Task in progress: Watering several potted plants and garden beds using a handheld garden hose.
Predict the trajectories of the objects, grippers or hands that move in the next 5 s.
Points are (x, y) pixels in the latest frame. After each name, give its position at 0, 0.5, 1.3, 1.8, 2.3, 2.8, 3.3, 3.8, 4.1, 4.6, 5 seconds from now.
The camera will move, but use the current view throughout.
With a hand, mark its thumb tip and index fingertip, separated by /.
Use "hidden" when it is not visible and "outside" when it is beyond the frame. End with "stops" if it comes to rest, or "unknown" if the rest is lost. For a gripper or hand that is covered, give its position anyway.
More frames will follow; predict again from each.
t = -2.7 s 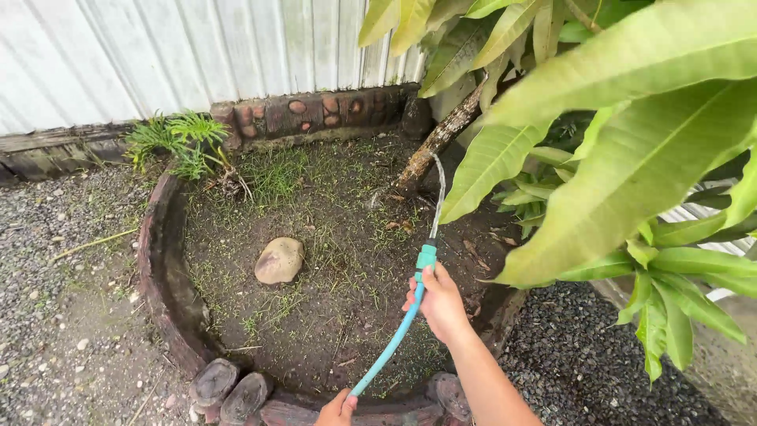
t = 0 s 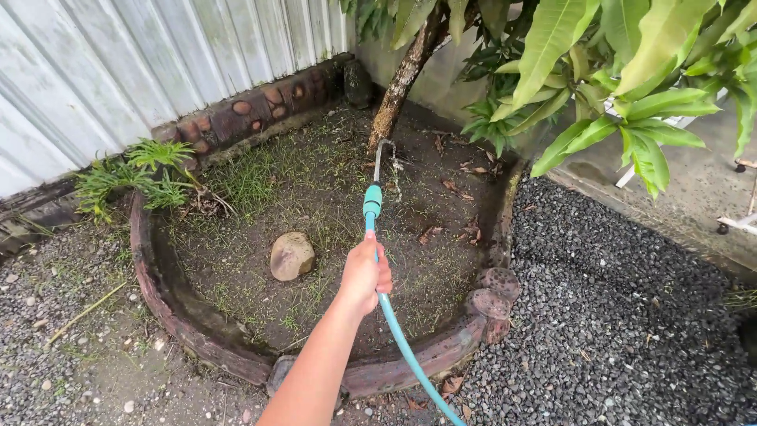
turquoise garden hose with nozzle: (388, 310) (262, 250) (227, 253) (297, 252) (274, 244) (277, 250) (291, 244) (292, 238) (295, 248) (305, 220) (324, 213)
left hand: (368, 235)/(382, 251) (243, 119)/(247, 136) (263, 189)/(262, 211) (294, 263)/(290, 281) (274, 251)/(278, 268) (274, 249)/(290, 245) (252, 266)/(262, 269) (292, 267)/(310, 266) (303, 272)/(309, 283) (307, 255)/(321, 248) (328, 244)/(341, 234)

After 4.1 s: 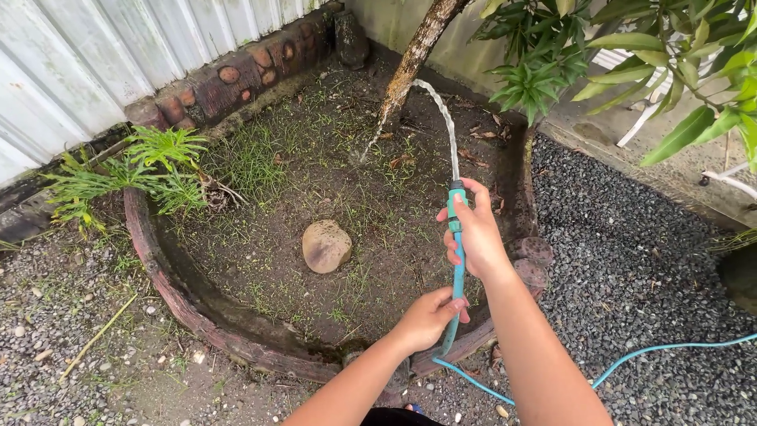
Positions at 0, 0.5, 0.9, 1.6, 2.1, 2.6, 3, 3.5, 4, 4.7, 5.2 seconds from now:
turquoise garden hose with nozzle: (459, 278) (468, 247) (484, 235) (490, 220) (466, 165) (468, 164) (486, 168) (499, 166) (503, 168) (567, 185) (577, 188)
left hand: (460, 300)/(466, 310) (465, 282)/(475, 271) (480, 266)/(490, 254) (487, 279)/(492, 276) (436, 287)/(443, 286) (452, 270)/(463, 273) (450, 264)/(456, 266) (454, 270)/(458, 265) (455, 271)/(453, 261) (482, 279)/(476, 268) (485, 279)/(479, 267)
right hand: (455, 196)/(455, 183) (470, 177)/(476, 147) (486, 171)/(488, 146) (491, 145)/(479, 131) (465, 53)/(449, 47) (474, 72)/(459, 59) (503, 79)/(489, 65) (518, 76)/(504, 61) (524, 75)/(507, 65) (617, 100)/(599, 90) (633, 105)/(616, 94)

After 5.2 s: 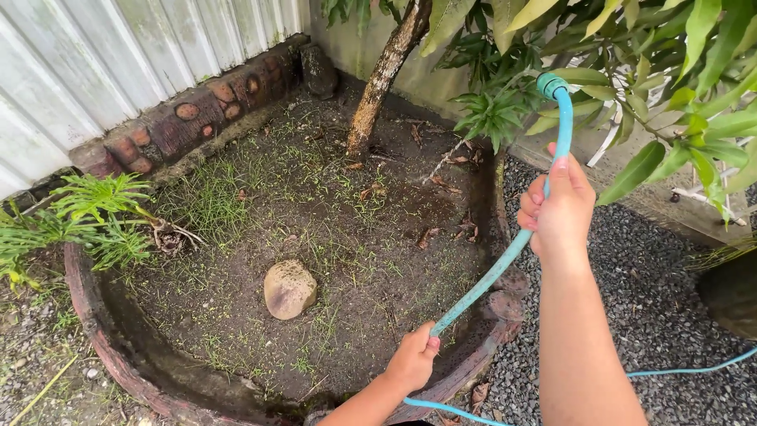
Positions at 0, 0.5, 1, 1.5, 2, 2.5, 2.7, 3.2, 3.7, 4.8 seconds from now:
turquoise garden hose with nozzle: (520, 241) (435, 213) (396, 212) (441, 176) (456, 186) (429, 193) (433, 194) (474, 197) (465, 206) (306, 305)
left hand: (436, 338)/(433, 322) (396, 324)/(394, 312) (379, 322)/(383, 330) (399, 291)/(399, 305) (405, 304)/(404, 317) (398, 310)/(398, 323) (400, 309)/(398, 323) (415, 309)/(413, 322) (420, 317)/(415, 330) (272, 278)/(291, 271)
right hand: (561, 159)/(545, 146) (437, 124)/(422, 113) (380, 117)/(367, 103) (473, 46)/(459, 58) (477, 79)/(465, 74) (425, 74)/(409, 71) (437, 73)/(420, 64) (513, 83)/(496, 84) (487, 94)/(472, 87) (314, 315)/(298, 299)

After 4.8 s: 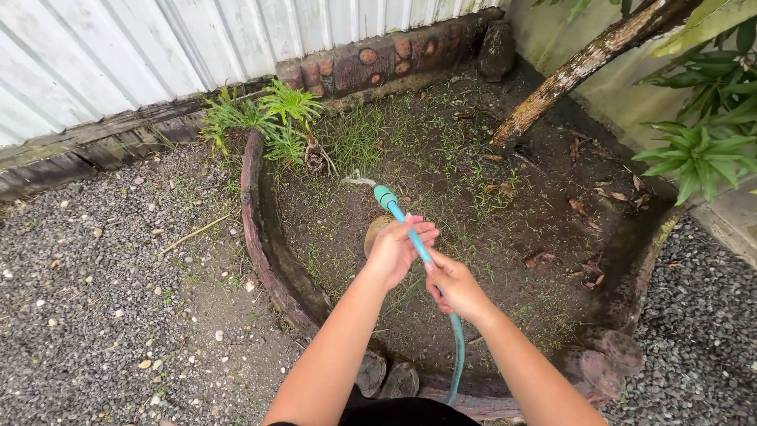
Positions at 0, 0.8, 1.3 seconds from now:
turquoise garden hose with nozzle: (423, 253) (367, 270) (339, 282)
left hand: (406, 217)/(421, 219) (329, 194)/(342, 196) (295, 201)/(308, 201)
right hand: (429, 264)/(419, 244) (462, 383)/(460, 387) (454, 399)/(457, 406)

